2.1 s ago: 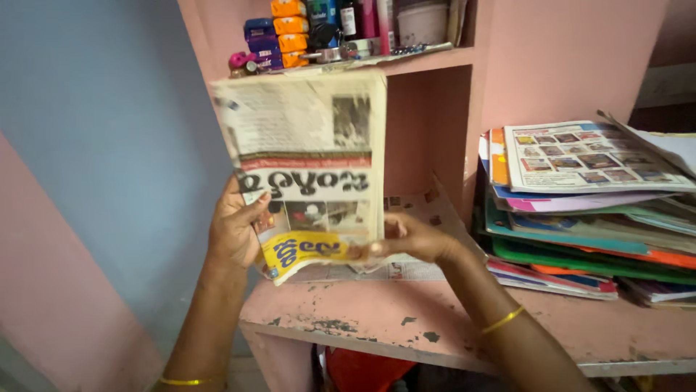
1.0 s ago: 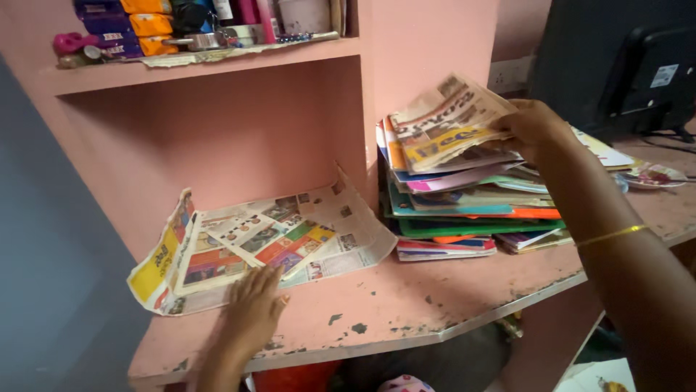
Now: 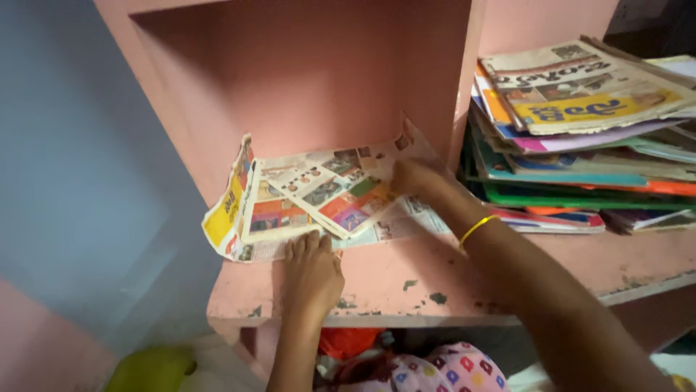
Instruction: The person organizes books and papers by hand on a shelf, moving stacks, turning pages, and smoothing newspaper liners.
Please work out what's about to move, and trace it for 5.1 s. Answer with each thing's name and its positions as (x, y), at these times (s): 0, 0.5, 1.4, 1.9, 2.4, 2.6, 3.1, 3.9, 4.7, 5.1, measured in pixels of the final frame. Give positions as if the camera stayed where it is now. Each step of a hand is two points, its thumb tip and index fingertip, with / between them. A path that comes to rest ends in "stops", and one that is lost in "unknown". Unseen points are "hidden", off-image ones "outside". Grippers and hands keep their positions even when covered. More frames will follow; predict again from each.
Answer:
folded newspaper with portraits and colored blocks: (335, 194) (334, 184) (394, 174) (670, 13) (571, 71) (562, 78) (557, 87) stops
folded newspaper with arch picture: (274, 207) (274, 207) (274, 207) (274, 207) (274, 207) (274, 207) (274, 207) (274, 207) (262, 196) (259, 197)
right hand: (379, 185)/(389, 167) (387, 169)/(393, 173) (482, 149)/(470, 113) outside (651, 108)/(622, 94) (642, 117)/(622, 103) (591, 99)/(604, 57) (343, 203)/(344, 207) (327, 185)/(331, 198) (332, 185)/(328, 193)

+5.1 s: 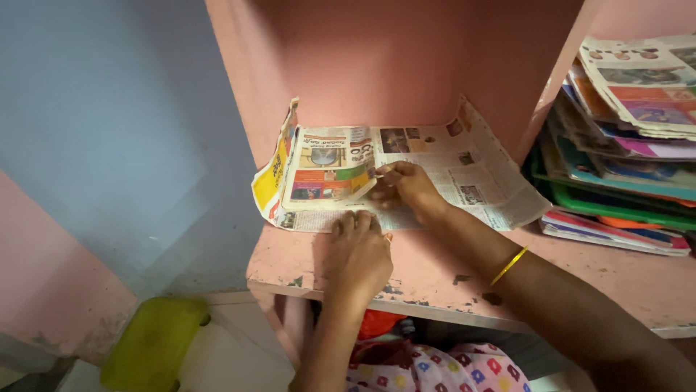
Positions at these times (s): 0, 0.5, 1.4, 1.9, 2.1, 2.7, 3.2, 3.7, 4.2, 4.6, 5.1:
folded newspaper with arch picture: (329, 168) (334, 167) (396, 157) (415, 109) (395, 109) (387, 177) (559, 228) outside (685, 87) stops
left hand: (388, 239)/(369, 224) (388, 237)/(371, 223) (385, 234)/(371, 215) (378, 205)/(343, 181) (385, 201)/(352, 162) (329, 222)/(306, 161) (482, 211)/(460, 128) (658, 280)/(691, 220) (392, 246)/(398, 209) (319, 237)/(320, 206) (318, 243)/(323, 215)
right hand: (384, 167)/(378, 175) (382, 179)/(390, 171) (445, 143)/(446, 122) (514, 81)/(509, 78) (520, 89)/(512, 77) (552, 221)/(529, 187) outside outside outside (472, 181)/(461, 158) (394, 197)/(397, 197)

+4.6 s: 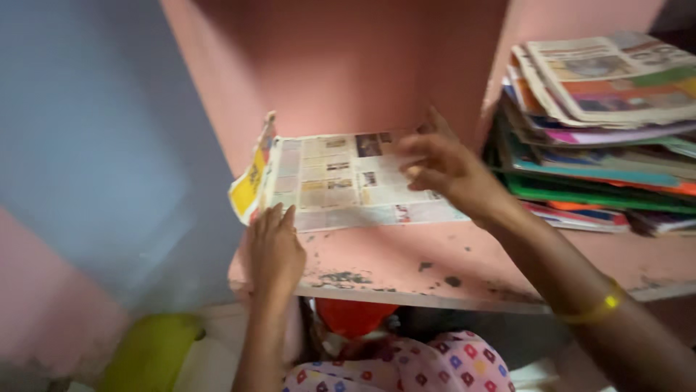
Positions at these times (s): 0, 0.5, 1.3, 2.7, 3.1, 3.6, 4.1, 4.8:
folded newspaper sheet with pastel columns: (315, 172) (315, 172) (317, 169) (368, 160) (390, 166) outside outside outside
left hand: (288, 234)/(288, 207) (288, 240)/(291, 214) (310, 229)/(311, 201) (362, 237)/(352, 214) (365, 241)/(357, 218) (383, 247)/(380, 200) (594, 211)/(636, 142) (428, 227)/(430, 180)
right hand: (413, 174)/(404, 154) (361, 195)/(364, 195) (353, 185)/(355, 195) (407, 156)/(402, 152) (437, 164)/(429, 150) outside outside outside

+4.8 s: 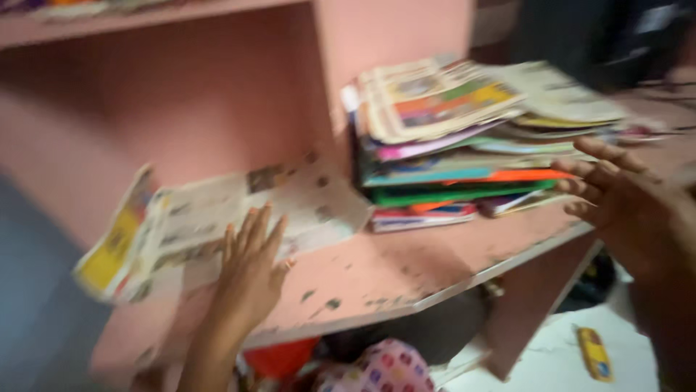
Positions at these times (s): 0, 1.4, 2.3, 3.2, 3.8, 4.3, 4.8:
folded newspaper sheet with dark photo strip: (196, 223) (244, 203) (250, 197) (608, 91) (547, 93) stops
large open newspaper sheet with yellow corner: (261, 212) (261, 212) (261, 212) (261, 212) (261, 212) (261, 212) (236, 223)
left hand: (288, 262)/(281, 218) (185, 298)/(178, 283) (186, 301)/(181, 287) (413, 211)/(424, 160) (303, 233)/(295, 184) (93, 314)/(30, 305) (121, 274)/(103, 277)
right hand: (604, 166)/(572, 151) (276, 176)/(274, 181) (290, 179)/(287, 155) (663, 120)/(670, 108) (608, 136)/(591, 131) (353, 245)/(352, 208) (355, 244)/(346, 221)

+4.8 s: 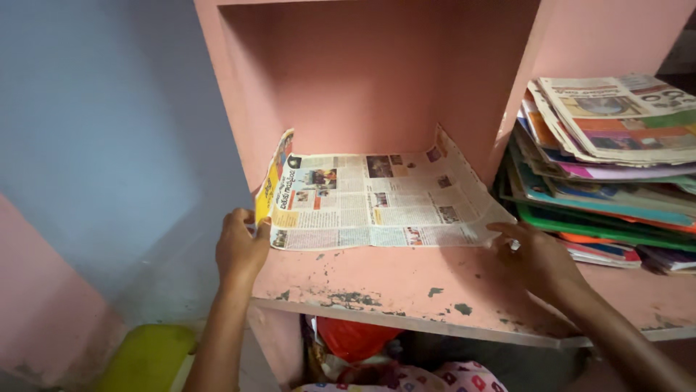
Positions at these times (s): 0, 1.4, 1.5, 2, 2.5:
large open newspaper sheet with yellow corner: (370, 199) (60, 311) (17, 294) (269, 180) (377, 182)
left hand: (268, 220)/(251, 218) outside outside (47, 219)/(54, 198) (107, 210)/(113, 201)
right hand: (501, 253)/(492, 226) (218, 188)/(228, 167) (141, 124)/(147, 96) (340, 48)/(348, 15) (482, 84)/(490, 53)

